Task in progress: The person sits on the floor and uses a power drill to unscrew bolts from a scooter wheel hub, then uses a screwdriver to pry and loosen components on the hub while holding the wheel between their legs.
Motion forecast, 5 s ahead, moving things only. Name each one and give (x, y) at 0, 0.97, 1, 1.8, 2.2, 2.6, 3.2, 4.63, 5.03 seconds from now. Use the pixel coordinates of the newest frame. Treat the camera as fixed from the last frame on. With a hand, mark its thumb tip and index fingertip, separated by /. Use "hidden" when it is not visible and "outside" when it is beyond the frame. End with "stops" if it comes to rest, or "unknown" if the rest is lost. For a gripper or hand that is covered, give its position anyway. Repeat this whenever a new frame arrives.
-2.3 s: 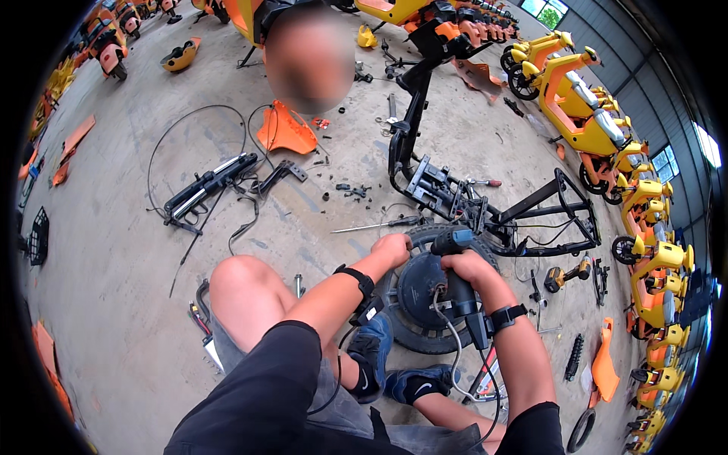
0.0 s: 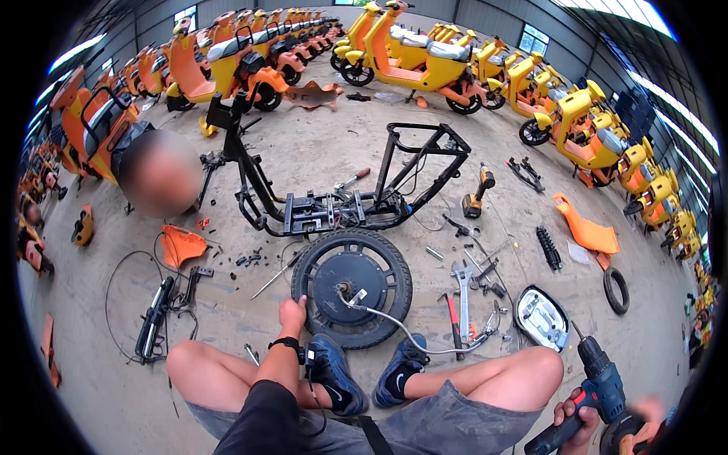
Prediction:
blue cordless drill: (599, 387) (615, 432) (614, 433) (514, 313) (462, 322) (433, 326) (392, 359) (391, 355) (385, 365)
left hand: (304, 297)/(290, 299) (305, 295)/(296, 304) (304, 292)/(296, 303) (314, 281)/(308, 288) (295, 292)/(293, 298) (304, 292)/(293, 294) (382, 348)/(385, 367) (368, 349)/(375, 353) (362, 349)/(369, 351)
right hand: (586, 408)/(579, 392) outside/(597, 429) (590, 453)/(598, 426) (494, 344)/(480, 324) (449, 344)/(440, 341) (417, 343)/(417, 341) (402, 370)/(407, 356) (391, 370)/(397, 357) (396, 378)/(401, 362)

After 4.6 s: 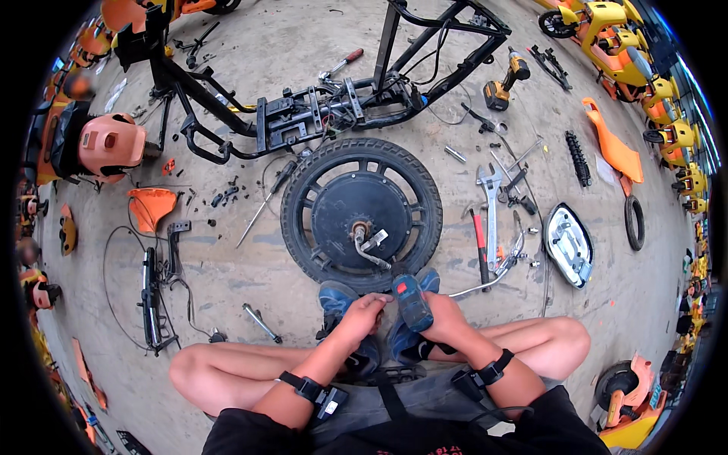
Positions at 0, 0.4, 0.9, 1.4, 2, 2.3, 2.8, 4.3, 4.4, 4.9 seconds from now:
blue cordless drill: (411, 303) (404, 313) (413, 302) (414, 298) (430, 297) (451, 283) (456, 280) (438, 258) stops
left hand: (383, 299)/(392, 301) (375, 296)/(384, 297) (388, 263)/(396, 259) (388, 258)/(398, 253) (385, 259)/(394, 261) (391, 260)/(396, 260) (386, 260)/(390, 260) (364, 263)/(374, 265) stops
right hand: (412, 324)/(418, 304) (418, 330)/(423, 308) (416, 321)/(421, 305) (416, 319)/(419, 302) (421, 322)/(421, 314) (433, 307)/(425, 303) (446, 298)/(432, 297) (424, 282)/(424, 278) (423, 274)/(421, 272) (423, 282)/(424, 278)

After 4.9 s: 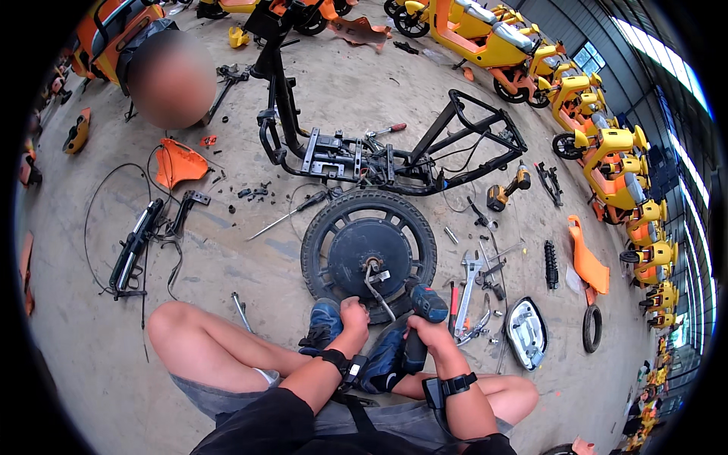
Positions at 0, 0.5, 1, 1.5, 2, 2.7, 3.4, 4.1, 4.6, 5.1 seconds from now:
blue cordless drill: (428, 306) (420, 310) (427, 304) (432, 308) (440, 315) (458, 324) (446, 334) (443, 293) (433, 293) (450, 283)
handful of small bolts: hidden hidden hidden hidden hidden (399, 289) (370, 283) (386, 313) (386, 315) hidden
left hand: (356, 299)/(360, 298) (389, 297)/(393, 299) (405, 288)/(414, 287) (406, 285)/(409, 286) (407, 288)/(413, 289) (389, 274)/(399, 277) (354, 265)/(366, 268) (386, 304)/(394, 299) stops
right hand: (408, 321)/(408, 318) (406, 326)/(406, 317) (414, 323)/(412, 313) (417, 326)/(416, 316) (424, 334)/(425, 322) (457, 324)/(443, 322) (451, 329)/(435, 327) (422, 305)/(419, 300) (414, 305)/(414, 303) (431, 292)/(429, 290)

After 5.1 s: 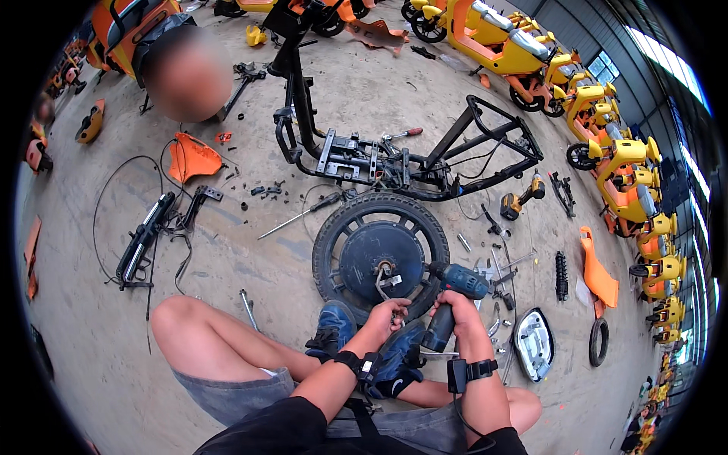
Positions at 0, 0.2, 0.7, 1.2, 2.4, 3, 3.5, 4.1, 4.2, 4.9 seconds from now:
blue cordless drill: (460, 284) (450, 279) (446, 275) (447, 274) (445, 292) (442, 295) (449, 299) (468, 300) (469, 299) (461, 288)
handful of small bolts: hidden hidden hidden hidden hidden hidden hidden (403, 255) (404, 254) (314, 244)
left hand: (397, 306)/(407, 299) (397, 304)/(407, 297) (397, 305)/(405, 301) (391, 300)/(397, 299) (416, 275)/(423, 277) (417, 261)/(424, 261) (414, 268)/(421, 268) (389, 238)/(402, 240) (385, 235)/(399, 238) (316, 241)/(317, 229)
right hand: (440, 293)/(438, 291) (431, 293)/(429, 293) (428, 291)/(428, 288) (431, 293)/(430, 287) (431, 306)/(429, 294) (428, 311)/(431, 305) (435, 317)/(435, 310) (453, 320)/(438, 306) (462, 315)/(441, 306) (442, 302)/(437, 292)

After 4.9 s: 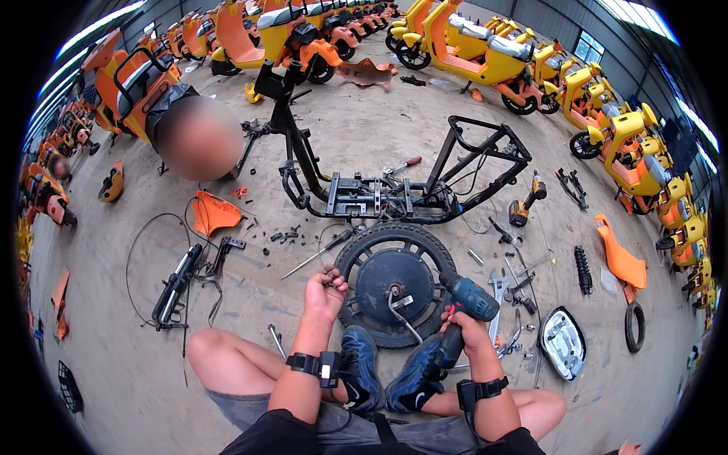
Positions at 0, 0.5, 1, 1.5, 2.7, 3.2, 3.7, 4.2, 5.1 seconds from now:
blue cordless drill: (470, 303) (455, 279) (450, 279) (451, 282) (432, 269) (448, 276) (452, 281) (453, 273) (463, 276)
left hand: (332, 277)/(333, 267) (364, 300)/(365, 308) (367, 302)/(367, 309) (367, 302)/(367, 309) (365, 301)/(366, 309) (365, 301)/(366, 309) (365, 302)/(365, 309) (370, 293)/(371, 302) (427, 271)/(425, 267)
right hand: (453, 318)/(449, 309) (438, 297)/(437, 295) (435, 296)/(433, 294) (437, 299)/(436, 296) (416, 283)/(417, 283) (433, 293)/(433, 292) (440, 299)/(439, 294) (440, 290)/(440, 287) (451, 295)/(449, 288)

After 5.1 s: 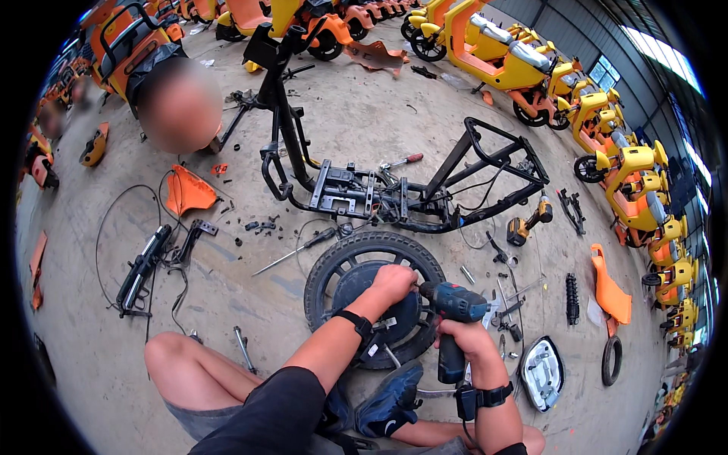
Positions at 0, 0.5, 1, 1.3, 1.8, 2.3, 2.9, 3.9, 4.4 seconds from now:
blue cordless drill: (456, 307) (485, 324) (449, 384) (448, 400) (454, 332) (419, 279) (423, 280) (416, 272) (413, 276)
handful of small bolts: hidden hidden hidden hidden (270, 313) (289, 331) (293, 339) hidden hidden
left hand: (413, 288)/(412, 284) (376, 290)/(367, 282) (324, 371)/(314, 363) (337, 385)/(325, 378) (269, 298)/(274, 307) (289, 322)/(294, 315) (296, 330)/(303, 325) (300, 332)/(306, 332) (299, 323)/(306, 325)
right hand: (440, 327)/(438, 318) (476, 353)/(451, 346) (443, 426)/(416, 406) (448, 430)/(420, 424) (430, 355)/(423, 346) (404, 298)/(405, 291) (408, 298)/(409, 294) (402, 292)/(404, 292) (400, 298)/(400, 295)

